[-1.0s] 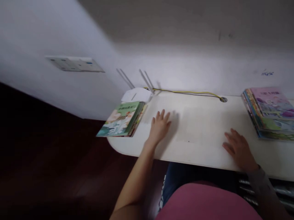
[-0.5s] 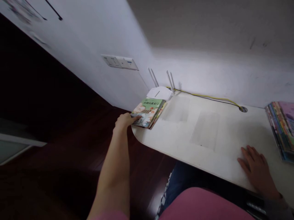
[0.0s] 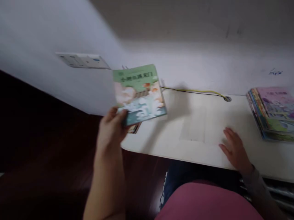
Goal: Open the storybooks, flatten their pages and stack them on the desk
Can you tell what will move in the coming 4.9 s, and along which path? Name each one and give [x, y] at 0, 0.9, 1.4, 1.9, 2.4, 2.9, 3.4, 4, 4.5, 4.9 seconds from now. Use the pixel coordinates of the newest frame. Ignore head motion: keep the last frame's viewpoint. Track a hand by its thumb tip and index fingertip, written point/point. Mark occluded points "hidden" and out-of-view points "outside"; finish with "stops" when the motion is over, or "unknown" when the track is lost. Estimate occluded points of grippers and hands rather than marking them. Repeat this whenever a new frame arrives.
green storybook with wave illustration: [140, 94] [219, 119] [218, 120] [219, 120] [189, 122] [188, 122] [188, 122] [199, 125] [201, 123] [202, 123]
left hand: [131, 108]/[126, 110] [197, 135]/[195, 124] [209, 149]/[206, 129] [188, 131]/[185, 121] [179, 135]/[183, 126] [173, 141]/[177, 130] [173, 140]/[176, 131] [201, 141]/[207, 124] [213, 141]/[222, 137] [214, 142]/[222, 137]
right hand: [220, 146]/[223, 131] [223, 135]/[227, 124] [223, 135]/[227, 125] [226, 136]/[230, 125] [185, 137]/[182, 130] [185, 142]/[186, 137] [189, 135]/[190, 139] [216, 133]/[216, 139] [224, 147]/[225, 136] [224, 146]/[226, 133]

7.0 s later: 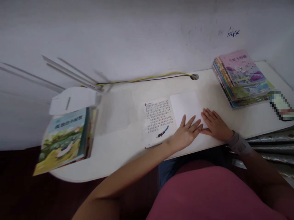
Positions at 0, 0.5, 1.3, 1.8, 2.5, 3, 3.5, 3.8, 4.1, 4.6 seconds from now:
green storybook with wave illustration: [174, 118] [175, 116] [178, 113] [178, 114] [180, 114] [181, 113] [180, 114] [181, 114] stops
left hand: [196, 133]/[203, 126] [189, 128]/[189, 114] unknown
right hand: [200, 132]/[201, 114] [204, 124]/[204, 110] [204, 124]/[205, 108] stops

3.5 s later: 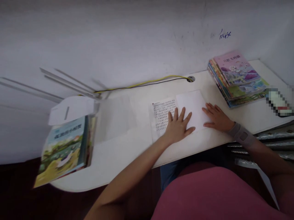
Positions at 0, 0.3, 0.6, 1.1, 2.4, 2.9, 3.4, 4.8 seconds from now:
green storybook with wave illustration: [179, 116] [179, 116] [180, 114] [181, 115] [186, 116] [188, 115] [183, 117] [200, 110]
clear plastic book cover: [153, 122] [153, 122] [153, 122] [153, 122] [153, 119] [155, 117] [151, 124] [167, 122]
right hand: [203, 125]/[203, 109] [203, 125]/[203, 108] [203, 125]/[202, 108] [203, 126]/[201, 109] [179, 131]/[175, 122] [165, 126]/[164, 122] [185, 127]/[182, 115] [216, 104]/[210, 96]

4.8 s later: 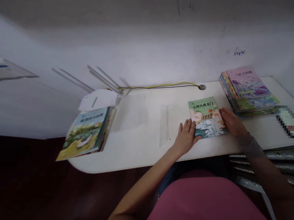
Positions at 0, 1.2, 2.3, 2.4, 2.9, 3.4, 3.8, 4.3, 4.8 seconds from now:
green storybook with wave illustration: [207, 117] [197, 119] [200, 121] stops
clear plastic book cover: [175, 124] [168, 117] [168, 123] stops
left hand: [201, 135]/[195, 121] [176, 123]/[175, 115] [179, 125]/[175, 114] [179, 125]/[175, 114] [181, 126]/[174, 114] [181, 126]/[174, 114] [181, 127]/[174, 114] stops
right hand: [223, 113]/[218, 105] [179, 126]/[173, 119] [183, 113]/[183, 105] [183, 112]/[183, 106] stops

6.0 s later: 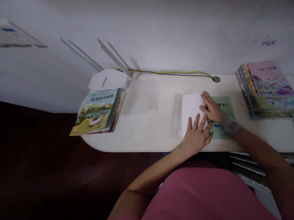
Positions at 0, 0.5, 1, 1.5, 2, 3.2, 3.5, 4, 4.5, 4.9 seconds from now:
left hand: [211, 136]/[212, 123] [206, 136]/[206, 123] [203, 136]/[204, 122] [205, 138]/[203, 123] [205, 138]/[204, 122] [187, 133]/[175, 116] [181, 136]/[172, 119] [185, 143]/[174, 126] [174, 134]/[172, 124] [172, 132]/[172, 120]
right hand: [201, 107]/[199, 94] [197, 110]/[196, 98] [196, 111]/[196, 98] [194, 112]/[195, 100] [196, 113]/[195, 100] [192, 112]/[191, 104] [186, 116]/[184, 109] [173, 125]/[167, 111] [172, 100]/[169, 93] [174, 112]/[170, 114]

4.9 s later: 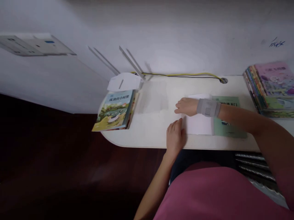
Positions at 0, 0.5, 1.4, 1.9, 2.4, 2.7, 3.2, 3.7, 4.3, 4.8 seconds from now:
green storybook with wave illustration: [213, 115] [217, 115] [226, 115] [226, 114] [226, 115] [227, 115] [236, 106] [281, 77] [274, 79] [279, 82]
clear plastic book cover: [185, 115] [193, 111] [227, 115] [226, 114] [227, 115] [226, 115] [236, 106] [283, 76] [274, 79] [279, 82]
left hand: [181, 130]/[182, 119] [179, 120]/[178, 107] [243, 130]/[237, 110] [243, 126]/[235, 109] unknown
right hand: [183, 111]/[180, 113] [193, 102]/[190, 106] [240, 113]/[237, 104] [234, 102]/[233, 95] [242, 129]/[241, 121] [241, 119]/[238, 114] [251, 112]/[246, 115] outside/[293, 93] [292, 86]/[289, 90] [271, 88]/[275, 77]

